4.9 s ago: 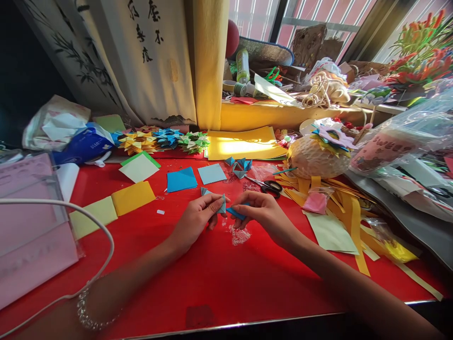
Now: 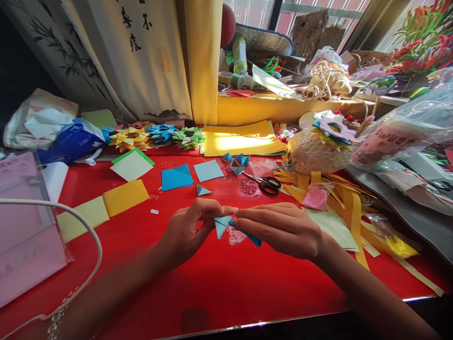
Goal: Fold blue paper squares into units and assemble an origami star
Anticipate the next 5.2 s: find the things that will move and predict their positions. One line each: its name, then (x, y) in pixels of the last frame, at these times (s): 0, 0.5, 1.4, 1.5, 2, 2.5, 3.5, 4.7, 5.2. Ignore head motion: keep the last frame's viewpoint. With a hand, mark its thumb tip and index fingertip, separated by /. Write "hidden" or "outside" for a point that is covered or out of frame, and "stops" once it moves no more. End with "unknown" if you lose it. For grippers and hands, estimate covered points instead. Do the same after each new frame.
light blue folded paper unit: (222, 226) (223, 227) (223, 224) (223, 216) (222, 209) (219, 205) (217, 208) (214, 204) (206, 208)
dark blue folded paper unit: (251, 237) (253, 244) (248, 227) (246, 218) (239, 206) (234, 205) (230, 207) (226, 204) (212, 192)
left hand: (217, 216)/(220, 213) (216, 218)/(224, 216) (219, 217)/(224, 213) (223, 216)/(224, 213) (226, 215)/(225, 218) (227, 211)/(224, 223) (227, 213)/(222, 223) (224, 205)/(219, 216) (214, 198)/(210, 195)
right hand: (256, 234)/(236, 228) (251, 237)/(239, 233) (250, 222)/(233, 218) (248, 214)/(235, 212) (237, 209)/(236, 217) (230, 203)/(239, 223) (225, 206)/(231, 226) (232, 197)/(234, 216) (244, 160)/(244, 158)

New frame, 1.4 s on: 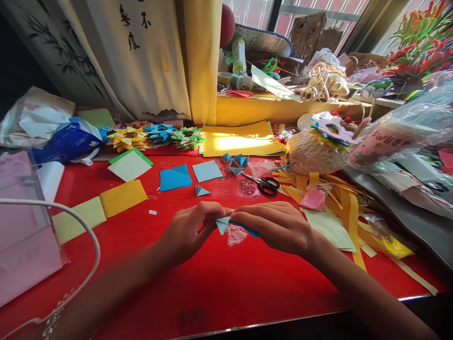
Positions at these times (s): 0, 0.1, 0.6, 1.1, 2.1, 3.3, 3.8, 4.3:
light blue folded paper unit: (222, 225) (222, 217) (222, 210) (218, 206) (216, 208) (213, 204) (205, 208) (209, 207)
dark blue folded paper unit: (247, 229) (245, 219) (238, 207) (233, 206) (230, 208) (225, 205) (211, 193) (206, 190)
left hand: (218, 218)/(223, 214) (222, 216)/(223, 213) (226, 216)/(224, 219) (226, 212)/(223, 224) (226, 213)/(221, 224) (223, 206)/(219, 217) (213, 198)/(209, 195) (212, 195)/(208, 201)
right hand: (250, 223)/(232, 219) (248, 215)/(235, 213) (236, 210)/(235, 218) (229, 203)/(238, 224) (224, 207)/(231, 227) (231, 198)/(233, 217) (243, 161)/(243, 158) (230, 177)/(233, 179)

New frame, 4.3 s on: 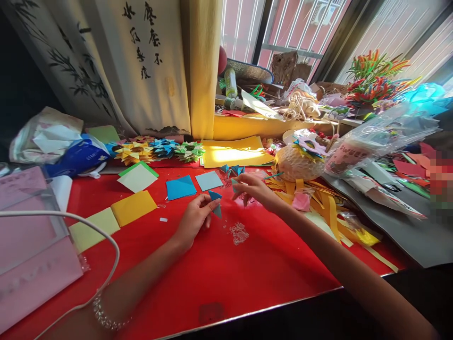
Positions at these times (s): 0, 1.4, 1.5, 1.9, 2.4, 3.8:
light blue folded paper unit: (217, 211) (218, 220) (218, 220) (219, 221) (216, 217) (214, 225)
dark blue folded paper unit: (214, 196) (221, 205) (221, 206) (221, 206) (220, 203) (223, 210)
light blue folded paper unit: (236, 184) (237, 201) (235, 196) (231, 201) (232, 203) (236, 207)
left hand: (221, 200)/(216, 206) (225, 204)/(221, 214) (225, 203)/(222, 213) (226, 205)/(224, 214) (223, 201)/(222, 210) (226, 208)/(221, 220)
right hand: (234, 184)/(235, 187) (233, 205)/(230, 194) (235, 206)/(231, 195) (235, 201)/(229, 197) (234, 204)/(231, 203) (232, 207)/(233, 207)

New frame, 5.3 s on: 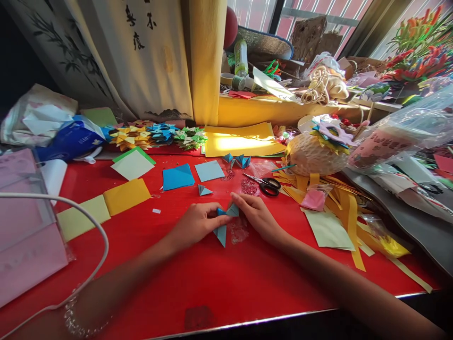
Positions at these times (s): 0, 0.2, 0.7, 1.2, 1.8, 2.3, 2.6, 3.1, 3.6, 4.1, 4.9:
light blue folded paper unit: (221, 236) (226, 249) (226, 242) (221, 230) (215, 217) (217, 219) stops
dark blue folded paper unit: (222, 213) (229, 226) (225, 219) (219, 211) (213, 203) (214, 204) (215, 206) (213, 205) (214, 205) (214, 206) (217, 207)
light blue folded paper unit: (233, 211) (244, 225) (239, 214) (227, 199) (219, 190) (220, 190) (222, 192) (219, 191) (219, 190) (220, 190) (222, 194)
light blue folded paper unit: (204, 191) (204, 191) (201, 188) (213, 187) (232, 178) (233, 181) stops
dark blue folded paper unit: (244, 162) (244, 162) (244, 162) (244, 162) (244, 162) (243, 160) (249, 158) (242, 181) (234, 200) (236, 198) (237, 197)
left hand: (231, 218)/(225, 224) (241, 233)/(239, 235) (235, 224)/(235, 216) (227, 206)/(226, 208) (219, 194)/(219, 199) (218, 194)/(222, 197) (219, 195)/(221, 201) (217, 195)/(217, 202) (217, 195)/(216, 199) (217, 195)/(217, 199) (224, 198)/(223, 197)
right hand: (233, 195)/(234, 211) (244, 182)/(236, 188) (199, 193)/(201, 186) (223, 193)/(220, 191) (234, 177)/(231, 174) (245, 164)/(244, 156) (250, 159)/(252, 157) (239, 183)/(240, 179) (228, 207)/(222, 204) (232, 200)/(229, 199) (234, 196)/(232, 193)

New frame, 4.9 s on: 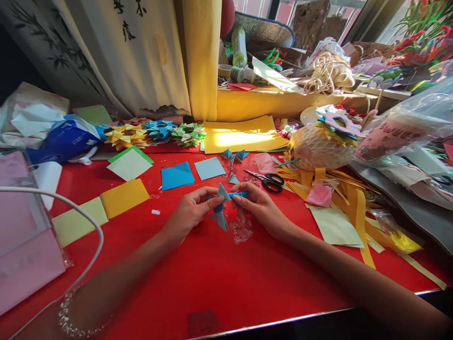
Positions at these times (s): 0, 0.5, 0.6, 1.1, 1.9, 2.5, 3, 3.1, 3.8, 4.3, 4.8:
light blue folded paper unit: (220, 221) (214, 225) (214, 226) (214, 227) (214, 233) (228, 232) (233, 199) (234, 198) (233, 199) stops
dark blue folded paper unit: (218, 207) (216, 210) (216, 210) (215, 211) (216, 216) (225, 220) hidden hidden hidden hidden hidden
light blue folded paper unit: (223, 193) (224, 196) (224, 197) (225, 198) (226, 202) (228, 204) (221, 208) stops
dark blue folded paper unit: (239, 195) (243, 196) (243, 196) (243, 199) (245, 199) (247, 197) (240, 210) (239, 211) (236, 209) (235, 209) (243, 224)
left hand: (225, 197)/(225, 195) (223, 195)/(224, 199) (224, 196)/(224, 199) (224, 197)/(225, 201) (226, 202)/(228, 203) (230, 212)/(230, 210) (221, 207)/(222, 206) stops
right hand: (236, 195)/(234, 192) (242, 195)/(238, 198) (242, 195)/(237, 199) (241, 197)/(237, 201) (240, 200)/(239, 203) (242, 199)/(240, 196) (249, 214)/(242, 210) (248, 215)/(241, 212) (252, 219)/(238, 212) (250, 222)/(237, 213) (247, 223)/(235, 221)

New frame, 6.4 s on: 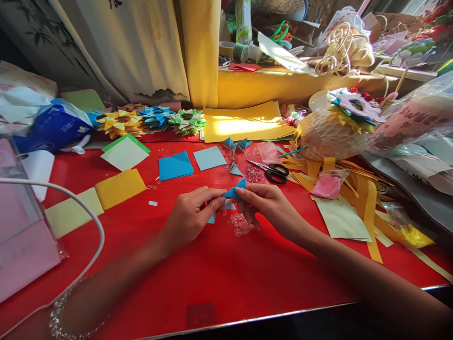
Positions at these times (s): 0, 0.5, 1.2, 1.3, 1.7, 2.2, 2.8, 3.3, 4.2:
light blue folded paper unit: (229, 205) (232, 200) (221, 186) (221, 186) (220, 186) (220, 185) (222, 188) (223, 192) (226, 194)
dark blue folded paper unit: (235, 191) (242, 182) (247, 191) stops
left hand: (223, 200)/(229, 200) (216, 191)/(227, 188) (220, 191)/(227, 185) (220, 192)/(227, 184) (220, 191)/(225, 184) (220, 192)/(226, 187) (220, 195)/(226, 191) (220, 197)/(229, 191) (217, 198)/(230, 196)
right hand: (239, 190)/(241, 208) (247, 185)/(251, 201) (254, 196)/(247, 191) (254, 196)/(248, 191) (256, 199)/(246, 193) (255, 198)/(247, 194) (255, 198)/(249, 198) (256, 198)/(249, 201) (265, 189)/(249, 188)

